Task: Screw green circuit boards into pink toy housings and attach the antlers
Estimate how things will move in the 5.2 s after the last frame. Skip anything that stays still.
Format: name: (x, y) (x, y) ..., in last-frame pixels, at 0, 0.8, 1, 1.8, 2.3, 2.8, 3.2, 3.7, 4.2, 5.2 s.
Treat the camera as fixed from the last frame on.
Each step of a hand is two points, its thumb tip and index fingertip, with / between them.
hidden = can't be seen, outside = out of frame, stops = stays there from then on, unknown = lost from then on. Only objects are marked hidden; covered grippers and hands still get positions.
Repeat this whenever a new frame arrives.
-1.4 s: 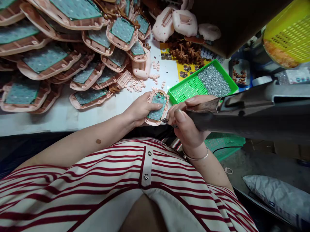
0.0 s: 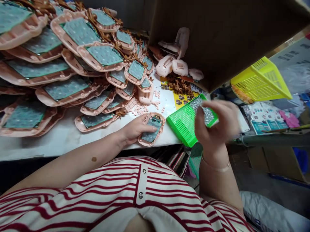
pink toy housing with circuit board: (151, 129) (152, 127) (152, 127) (147, 125) (147, 130) (148, 131) (146, 133) (148, 137) (146, 138) (114, 75)
brown plastic antler: hidden (192, 94) (192, 91) (159, 105) (175, 105) (159, 109) (155, 112) (157, 123) (148, 104) (118, 42)
brown plastic antler: hidden hidden hidden hidden (177, 117) (167, 119) (164, 119) (163, 120) (160, 122) (132, 58)
left hand: (159, 130)/(161, 120) (160, 127)/(161, 119) (160, 128)/(161, 119) (151, 124)/(156, 114) (155, 130)/(159, 120) (156, 132)/(159, 122) (155, 134)/(158, 128) (154, 141)/(158, 132) (153, 141)/(158, 134) (119, 73)/(113, 46)
right hand: (197, 109)/(197, 99) (194, 91)/(191, 89) (192, 89)/(191, 89) (161, 119)/(161, 114) (179, 112)/(179, 107) (165, 115)/(166, 110) (162, 119)/(163, 115) (163, 122)/(164, 112) (159, 121)/(159, 116) (171, 124)/(171, 118)

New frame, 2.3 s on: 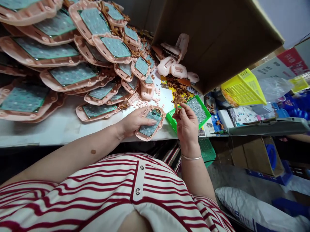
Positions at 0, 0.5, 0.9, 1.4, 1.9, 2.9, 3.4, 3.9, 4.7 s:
pink toy housing with circuit board: (150, 124) (150, 125) (149, 127) (150, 130) (148, 131) (120, 68) (94, 42) outside outside
brown plastic antler: (176, 102) (162, 104) (158, 107) (159, 117) (153, 99) (134, 37) hidden hidden hidden
brown plastic antler: (177, 113) (168, 114) (165, 115) (165, 115) (161, 117) (144, 54) hidden hidden hidden
left hand: (159, 123)/(161, 115) (159, 125)/(161, 117) (158, 127)/(160, 122) (157, 134)/(159, 127) (156, 134)/(159, 128) (132, 66)/(127, 41) unknown
right hand: (180, 108)/(180, 104) (167, 111)/(167, 107) (163, 115)/(164, 111) (165, 116)/(166, 108) (162, 116)/(161, 112) (172, 119)/(172, 113) (180, 112)/(177, 112) (191, 78)/(194, 76) (194, 87)/(195, 79)

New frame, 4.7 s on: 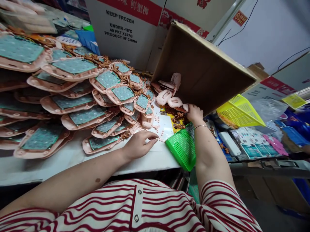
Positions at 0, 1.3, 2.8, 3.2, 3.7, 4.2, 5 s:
pink toy housing: (186, 107) (148, 131) (145, 138) (145, 136) (145, 144) stops
green circuit board with brown back: hidden (133, 152) (150, 154) (150, 151) (154, 153) (153, 151) (152, 155)
left hand: (157, 139)/(159, 138) (142, 130)/(157, 128) (149, 123)/(157, 128) (145, 120)/(157, 125) (146, 125)/(162, 133) (145, 125)/(162, 133) (153, 133)/(151, 127)
right hand: (189, 111)/(189, 105) (152, 123)/(153, 119) (153, 137)/(154, 132) (154, 137)/(153, 132) (158, 136)/(157, 131) (158, 136)/(157, 132) (149, 163)/(154, 133)

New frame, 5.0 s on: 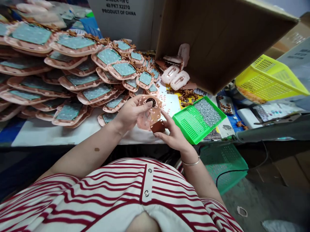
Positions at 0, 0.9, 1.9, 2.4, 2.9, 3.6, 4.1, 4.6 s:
pink toy housing: (148, 112) (154, 136) (155, 136) (156, 137) stops
green circuit board with brown back: (158, 127) (176, 117) (174, 126) (171, 123) (170, 123) (174, 123) (176, 129) (174, 131)
left hand: (156, 102)/(155, 100) (170, 133)/(165, 128) (168, 127)/(163, 128) (168, 129)/(164, 129) (168, 132)/(164, 128) (168, 131)/(163, 131) (167, 133)/(165, 132) (164, 132)/(164, 130)
right hand: (156, 133)/(160, 108) (174, 112)/(175, 117) (178, 127)/(176, 121) (179, 117)/(177, 113) (172, 122)/(174, 115) (176, 124)/(177, 120) (183, 123)/(179, 120) (175, 140)/(175, 126)

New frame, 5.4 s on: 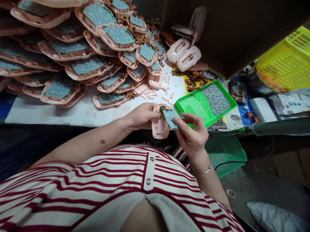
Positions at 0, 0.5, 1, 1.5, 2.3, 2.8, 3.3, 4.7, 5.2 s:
pink toy housing: (160, 122) (160, 120) (160, 120) (160, 120) (160, 120) (160, 121) (158, 119) (154, 117) (153, 116)
green circuit board with brown back: (171, 118) (162, 121) (162, 121) (163, 122) (162, 121) (166, 120) (162, 119) (155, 120) (154, 120)
left hand: (166, 118)/(166, 116) (166, 116)/(168, 112) (164, 118)/(168, 112) (164, 117)/(168, 112) (164, 117)/(169, 111) (163, 118)/(164, 114) (161, 115)/(164, 112) (163, 117)/(169, 108) (163, 116)/(168, 109)
right hand: (176, 125)/(171, 117) (163, 131)/(158, 124) (165, 131)/(159, 124) (165, 131)/(160, 123) (165, 131)/(162, 123) (169, 129)/(166, 122) (162, 132)/(161, 123) (165, 108)/(165, 108) (163, 107)/(162, 105)

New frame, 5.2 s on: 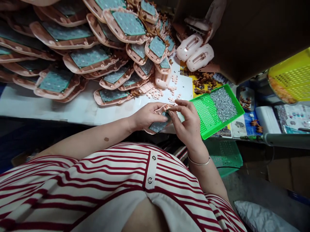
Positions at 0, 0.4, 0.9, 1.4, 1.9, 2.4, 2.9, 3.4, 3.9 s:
green circuit board with brown back: (159, 124) (160, 123) (160, 122) (159, 123) (160, 119) (161, 119) (162, 119) (163, 119) (161, 116)
left hand: (170, 121)/(174, 113) (169, 122)/(175, 111) (169, 119)/(172, 111) (167, 120)/(170, 113) (170, 114)/(171, 110) (172, 116)/(173, 109) (172, 123)/(174, 111) (172, 123)/(172, 111) (169, 120)/(171, 109)
right hand: (170, 111)/(169, 109) (171, 110)/(169, 110) (173, 110)/(171, 110) (168, 115)/(169, 110) (153, 126)/(169, 105) (155, 126)/(171, 106) (155, 131)/(170, 106) (156, 128)/(170, 105) (161, 123)/(168, 102)

